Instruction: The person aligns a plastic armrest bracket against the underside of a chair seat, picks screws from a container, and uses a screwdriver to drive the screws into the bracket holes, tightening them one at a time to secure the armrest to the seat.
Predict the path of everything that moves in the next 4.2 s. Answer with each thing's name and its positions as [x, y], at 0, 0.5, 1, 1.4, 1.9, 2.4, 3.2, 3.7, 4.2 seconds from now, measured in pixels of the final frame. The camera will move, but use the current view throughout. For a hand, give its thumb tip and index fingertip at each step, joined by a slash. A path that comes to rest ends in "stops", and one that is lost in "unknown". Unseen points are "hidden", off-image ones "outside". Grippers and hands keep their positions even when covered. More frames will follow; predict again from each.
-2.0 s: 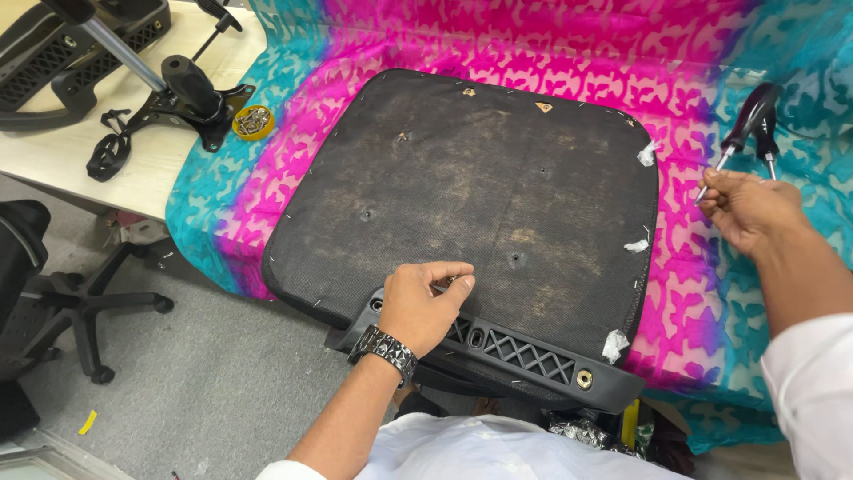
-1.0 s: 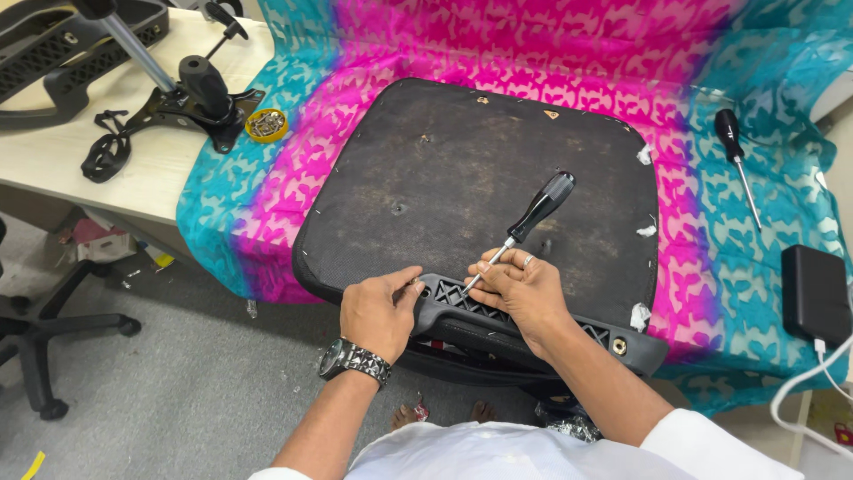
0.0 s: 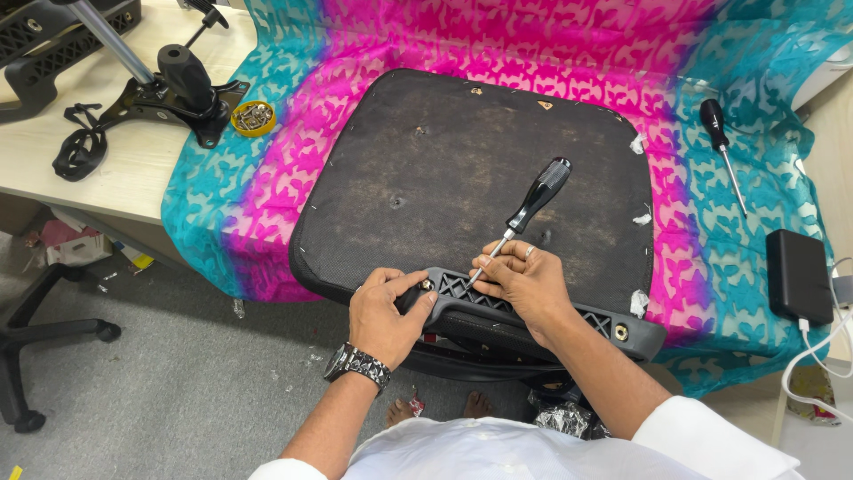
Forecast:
black-handled screwdriver: [522, 217] [464, 207] [453, 214] [444, 221] [428, 234] [428, 232] [421, 234] [436, 229] [429, 228]
right hand: [485, 257]/[482, 254] [433, 255]/[435, 249] [428, 261]/[428, 254] [426, 264]/[426, 256] [419, 270]/[424, 264] [417, 268]/[419, 264] [418, 271]/[418, 259] [419, 266]/[422, 252] [413, 264]/[416, 256]

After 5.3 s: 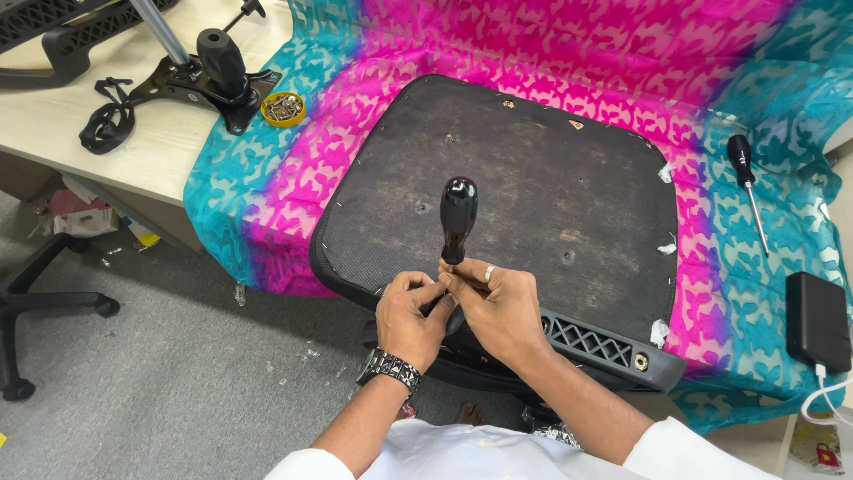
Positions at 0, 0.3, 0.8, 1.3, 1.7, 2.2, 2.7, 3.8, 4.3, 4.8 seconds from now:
black-handled screwdriver: [454, 240] [448, 252] [462, 243] [465, 245] [454, 254] [457, 252] [467, 253] [460, 245] [452, 253] [463, 246]

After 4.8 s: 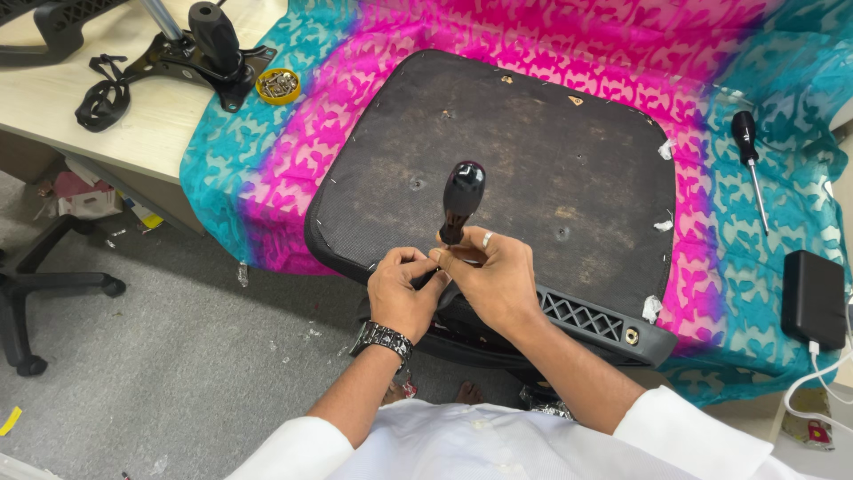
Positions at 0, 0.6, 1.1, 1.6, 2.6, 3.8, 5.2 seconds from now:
black-handled screwdriver: [454, 221] [450, 221] [449, 222] [456, 224] [464, 226] [434, 228] [450, 226]

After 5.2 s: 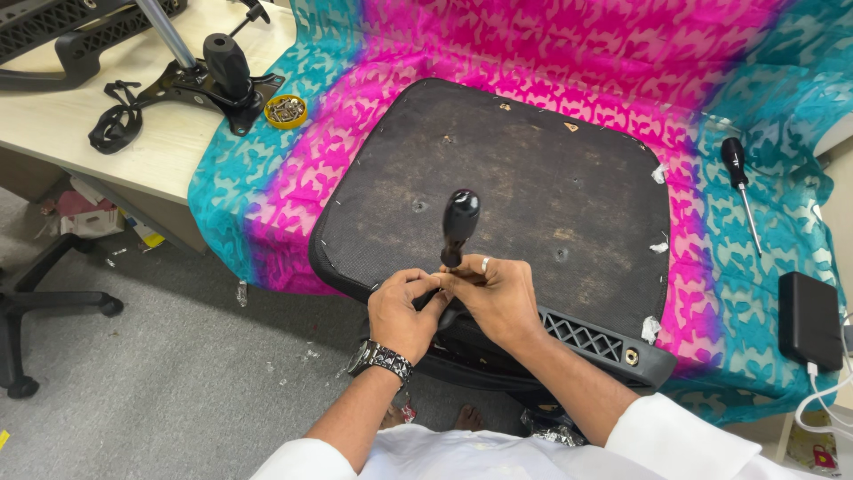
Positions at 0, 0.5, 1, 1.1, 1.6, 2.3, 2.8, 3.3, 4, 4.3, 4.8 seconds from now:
black-handled screwdriver: [453, 245] [452, 236] [460, 242] [452, 240] [436, 251] [458, 235] [461, 246] [467, 245] [460, 243] stops

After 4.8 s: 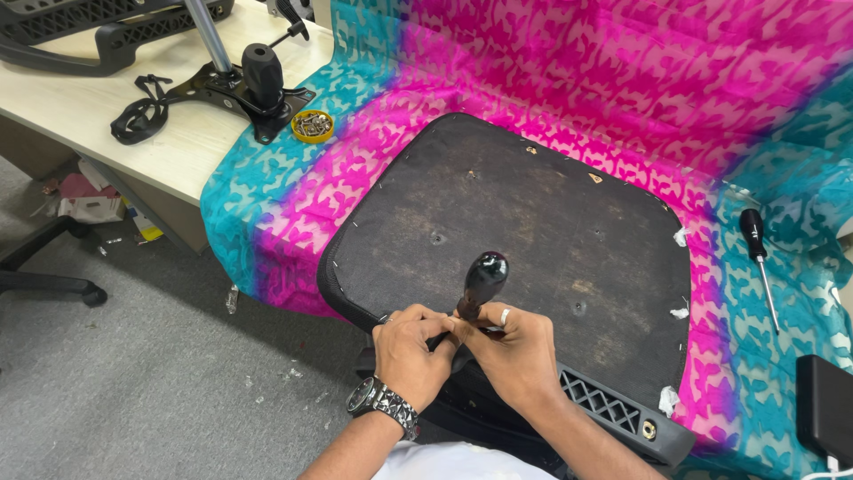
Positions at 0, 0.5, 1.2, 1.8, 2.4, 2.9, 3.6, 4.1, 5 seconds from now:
right hand: [456, 327]/[461, 329] [453, 321]/[456, 313] [456, 324]/[459, 313] [458, 321]/[460, 311] [462, 320]/[464, 316] [455, 323]/[455, 315] [457, 322]/[456, 312] [462, 321]/[463, 318] [452, 309]/[463, 299]

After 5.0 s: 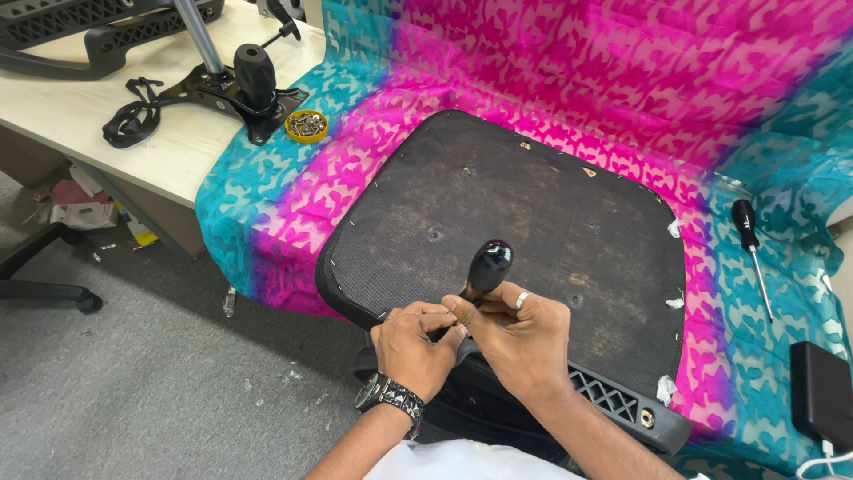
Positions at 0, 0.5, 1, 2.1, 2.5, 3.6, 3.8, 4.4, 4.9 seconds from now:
black-handled screwdriver: [478, 285] [470, 288] [466, 297] [480, 287] [477, 283] [506, 268] [553, 264] [652, 360] [656, 413]
left hand: [461, 331]/[453, 323] [457, 329]/[451, 326] [466, 323]/[451, 329] [461, 329]/[452, 325] [461, 329]/[452, 322] [477, 357]/[450, 305] [480, 360]/[452, 305] [512, 384]/[498, 323] [528, 399]/[518, 343]
right hand: [454, 304]/[465, 293] [446, 308]/[456, 296] [447, 315]/[449, 295] [460, 303]/[471, 264] [456, 304]/[464, 287] [475, 276]/[491, 271] [528, 261]/[532, 261] [600, 370]/[646, 392] [611, 447]/[644, 396]

